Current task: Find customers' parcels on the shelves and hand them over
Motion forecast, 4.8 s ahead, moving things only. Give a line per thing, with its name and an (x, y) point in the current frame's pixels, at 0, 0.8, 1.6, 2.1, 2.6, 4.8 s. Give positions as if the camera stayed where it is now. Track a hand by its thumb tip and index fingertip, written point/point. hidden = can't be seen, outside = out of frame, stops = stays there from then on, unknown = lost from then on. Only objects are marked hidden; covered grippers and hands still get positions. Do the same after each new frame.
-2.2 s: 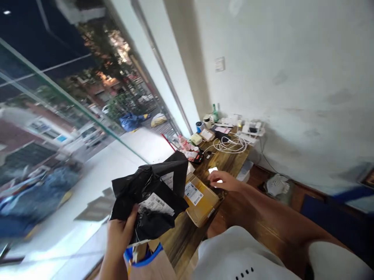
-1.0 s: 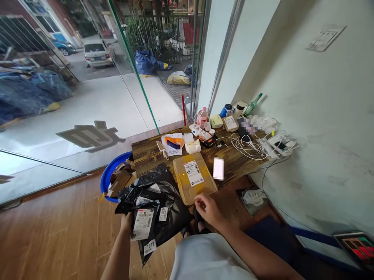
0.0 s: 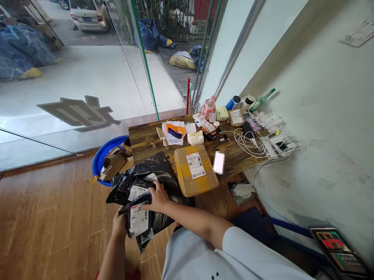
small black parcel with white label: (139, 218) (139, 224) (138, 223) (132, 232) (130, 238) (144, 225)
medium black plastic mailer: (142, 191) (143, 191) (146, 191) (158, 212) (166, 217) (157, 184)
left hand: (132, 209)/(129, 207) (134, 213)/(130, 202) (131, 213)/(127, 203) (120, 221)/(119, 207) (115, 226)/(115, 215) (131, 218)/(140, 218)
right hand: (141, 211)/(148, 189) (150, 204)/(157, 193) (155, 202)/(161, 198) (160, 205)/(162, 207) (172, 223)/(174, 216) (141, 236)/(147, 218)

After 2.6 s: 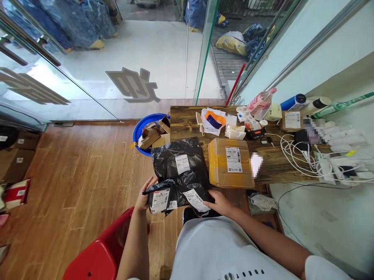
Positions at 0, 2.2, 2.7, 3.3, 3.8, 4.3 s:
small black parcel with white label: (160, 200) (174, 195) (178, 190) (180, 186) (179, 172) (179, 172)
medium black plastic mailer: (193, 196) (189, 165) stops
left hand: (154, 186)/(153, 177) (168, 185)/(174, 188) (166, 185)/(168, 184) (167, 178)/(168, 178) (165, 173)/(151, 173) (200, 169)/(188, 159)
right hand: (204, 203)/(204, 198) (178, 203)/(182, 190) (182, 192)/(184, 185) (183, 188)/(184, 181) (210, 180)/(211, 167) (262, 164)/(265, 164)

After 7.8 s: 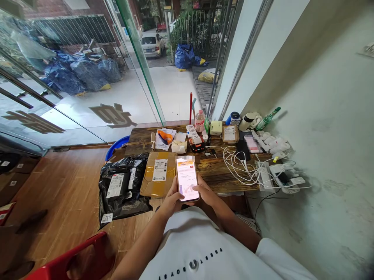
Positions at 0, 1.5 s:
right hand: (192, 188)/(188, 174) (199, 176)/(194, 167)

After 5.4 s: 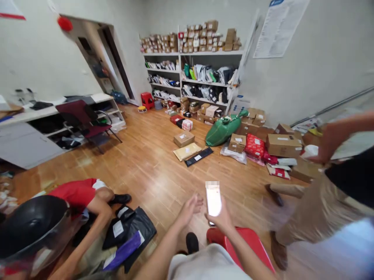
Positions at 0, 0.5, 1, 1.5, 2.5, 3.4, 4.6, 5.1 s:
smartphone with lit screen: (213, 202) (159, 141) (162, 116) (159, 97) (170, 90) (181, 86) (215, 83) (220, 83)
left hand: (197, 199)/(200, 198) (155, 134)/(159, 139) (159, 112)/(163, 118) unknown
right hand: (211, 216)/(216, 199) (159, 149)/(162, 137) (159, 122)/(162, 115) (157, 98)/(160, 97) (169, 91)/(171, 90) unknown

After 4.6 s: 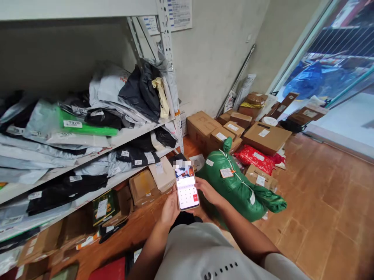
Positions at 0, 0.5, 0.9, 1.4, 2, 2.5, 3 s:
smartphone with lit screen: (186, 185) (179, 154) (159, 135) (158, 130) (174, 124) (179, 115) (175, 112)
dark grey plastic mailer: (142, 92) (142, 92) (142, 92) (142, 92) (138, 93) (140, 102) (141, 110)
left hand: (177, 190)/(181, 179) (171, 155)/(177, 151) (152, 132)/(160, 132) (152, 127)/(159, 127) (150, 80)/(151, 72) (147, 73)/(143, 68) (144, 76)/(142, 77)
right hand: (193, 185)/(188, 184) (183, 144)/(181, 151) (166, 130)/(161, 133) (161, 128)/(160, 128) (177, 121)/(174, 121) (184, 112)/(180, 114) (181, 110)/(176, 110)

